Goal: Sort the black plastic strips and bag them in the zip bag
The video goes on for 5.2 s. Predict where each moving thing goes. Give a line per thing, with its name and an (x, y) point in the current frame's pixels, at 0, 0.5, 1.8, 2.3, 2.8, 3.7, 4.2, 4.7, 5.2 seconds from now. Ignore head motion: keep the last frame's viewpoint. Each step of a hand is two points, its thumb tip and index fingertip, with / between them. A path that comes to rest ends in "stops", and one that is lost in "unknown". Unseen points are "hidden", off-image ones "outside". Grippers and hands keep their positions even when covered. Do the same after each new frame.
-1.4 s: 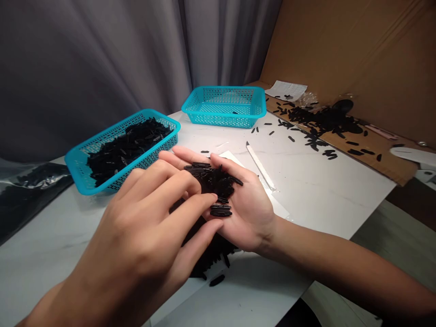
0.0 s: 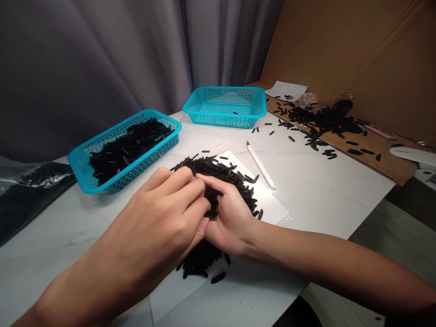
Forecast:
handful of black plastic strips: (212, 199) (212, 200) (211, 186) (209, 185) (210, 187) (202, 191) (204, 195) stops
left hand: (205, 209)/(209, 216) (206, 207)/(204, 217) (171, 218)/(193, 206) (193, 201)/(202, 199) (197, 195)/(197, 191) (208, 196)/(209, 178) (208, 195)/(212, 188) (208, 195)/(213, 194) (206, 198)/(215, 201)
right hand: (195, 177)/(191, 179) (195, 178)/(196, 184) (202, 165)/(174, 159) (203, 165)/(179, 157) (204, 167)/(195, 161) (199, 174)/(192, 171) (198, 171)/(191, 172) (196, 176)/(199, 177) (198, 172)/(196, 175)

